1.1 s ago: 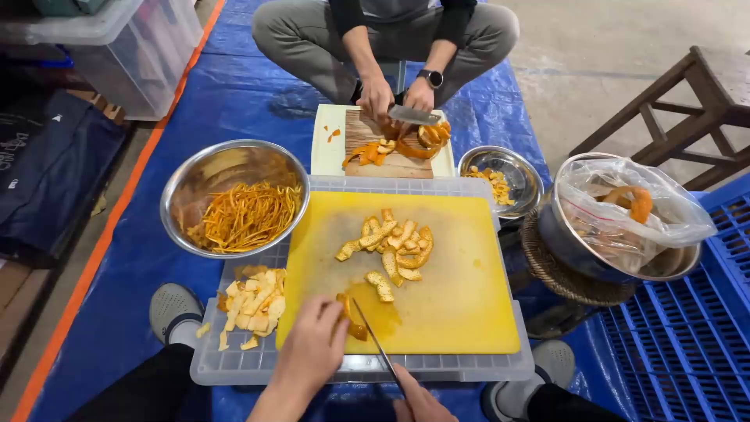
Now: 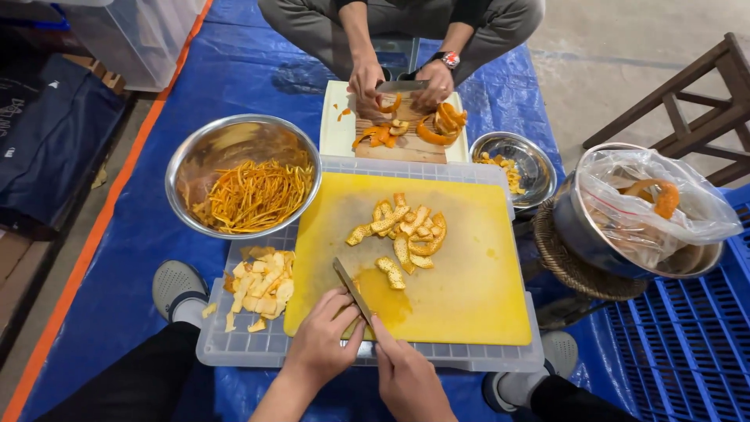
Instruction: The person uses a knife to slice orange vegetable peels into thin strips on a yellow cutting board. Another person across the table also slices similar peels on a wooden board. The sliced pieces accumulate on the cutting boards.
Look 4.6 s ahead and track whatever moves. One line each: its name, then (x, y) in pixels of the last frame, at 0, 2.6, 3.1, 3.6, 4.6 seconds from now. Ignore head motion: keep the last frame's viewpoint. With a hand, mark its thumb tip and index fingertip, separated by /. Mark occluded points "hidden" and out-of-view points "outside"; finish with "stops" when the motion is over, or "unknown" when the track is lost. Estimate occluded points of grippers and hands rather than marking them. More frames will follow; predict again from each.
kitchen knife with dark blade: (359, 300) hidden (426, 354) (412, 347) (379, 331)
left hand: (363, 319)/(363, 314) (312, 273)/(299, 277) (370, 284)/(371, 292) (353, 331)/(355, 313) (371, 326)/(367, 324)

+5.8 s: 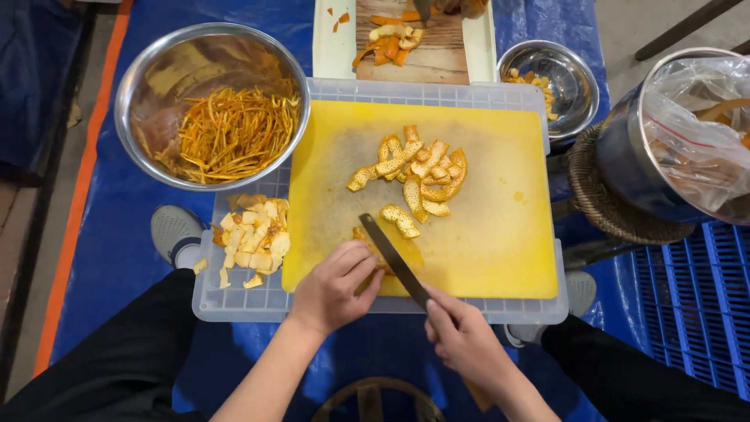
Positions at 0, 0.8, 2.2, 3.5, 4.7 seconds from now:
orange peel piece: (368, 247) (371, 255) (373, 268) (379, 269) (373, 262)
right hand: (428, 304)/(409, 282) (423, 321)/(409, 292) (425, 323)/(412, 293) (420, 311)/(406, 286) (429, 311)/(412, 282)

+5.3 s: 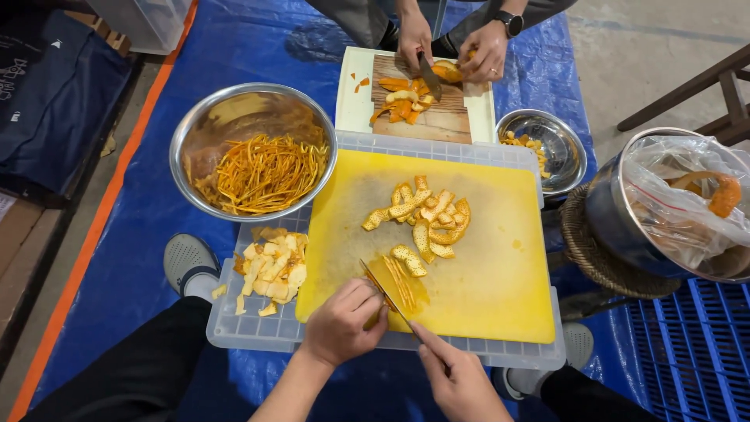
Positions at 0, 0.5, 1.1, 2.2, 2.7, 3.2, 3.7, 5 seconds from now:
kitchen knife with dark blade: (394, 305) (392, 303) (411, 306) (386, 297) (398, 306) (396, 312) (400, 304) (393, 299)
orange peel piece: (384, 298) (385, 299) (382, 299) (377, 314) stops
right hand: (423, 352)/(410, 325) (420, 346)/(406, 323) (435, 341)/(417, 315) (413, 339)/(402, 315) (423, 346)/(410, 324) (430, 359)/(417, 331) (423, 336)/(406, 316) (417, 336)/(403, 318)

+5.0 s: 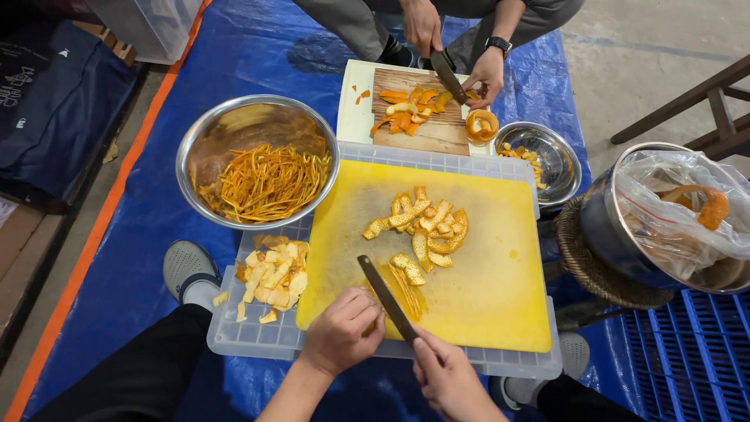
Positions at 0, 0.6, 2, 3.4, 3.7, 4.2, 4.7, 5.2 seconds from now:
kitchen knife with dark blade: (391, 307) (395, 316) (398, 310) (406, 300) (388, 306) (390, 310) (383, 296) (396, 300)
orange peel piece: (375, 316) (376, 316) (378, 314) (376, 316) (380, 317) (381, 317) (380, 317) (409, 284)
right hand: (415, 344)/(401, 326) (417, 357)/(407, 332) (420, 351)/(409, 325) (419, 337)/(410, 312) (407, 348)/(399, 327) (413, 359)/(405, 334) (400, 336)/(394, 318) (413, 343)/(410, 319)

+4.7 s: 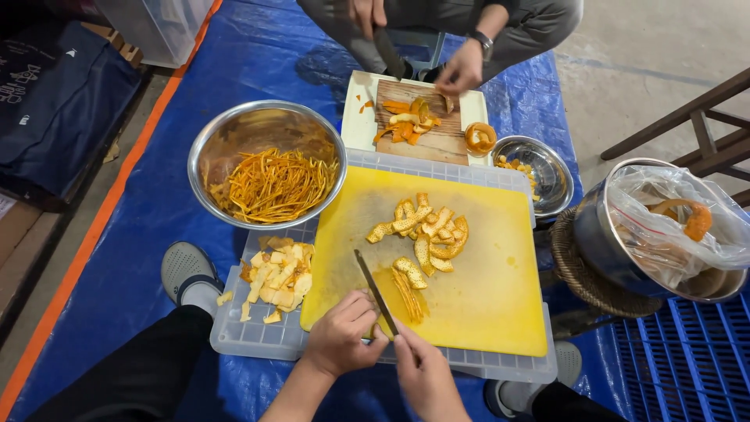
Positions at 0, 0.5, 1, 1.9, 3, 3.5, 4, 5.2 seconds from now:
kitchen knife with dark blade: (381, 302) (393, 307) (397, 306) (396, 319) hidden (446, 334) hidden (392, 324)
orange peel piece: (379, 322) (414, 293) stops
pale speckled curved peel piece: (410, 272) (410, 272) (410, 272) (410, 272) (404, 263) (391, 286) (377, 312) (379, 312)
left hand: (374, 324)/(369, 330) (369, 315)/(367, 318) (353, 303)/(354, 305) (402, 299)/(389, 294) (405, 260)/(400, 243) (362, 280)/(368, 276) (369, 322)/(378, 309) (393, 320)/(392, 316)
right hand: (398, 343)/(391, 324) (410, 349)/(407, 326) (409, 354)/(413, 325) (396, 362)/(403, 330) unknown

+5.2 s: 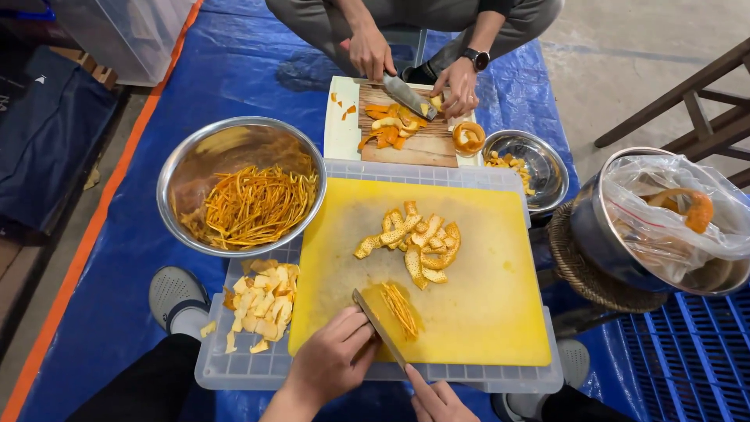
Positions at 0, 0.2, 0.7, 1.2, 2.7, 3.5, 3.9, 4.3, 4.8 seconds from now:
kitchen knife with dark blade: (384, 336) (386, 339) (387, 329) (383, 333) (384, 333) (387, 335) (385, 337) (392, 322) (384, 332)
right hand: (420, 395)/(409, 365) (421, 404)/(409, 372) (410, 379)/(401, 351) (417, 390)/(404, 361) (416, 387)/(402, 363) (414, 380)/(405, 357) (418, 392)/(404, 369) (417, 366)/(406, 344) (411, 378)/(402, 353)

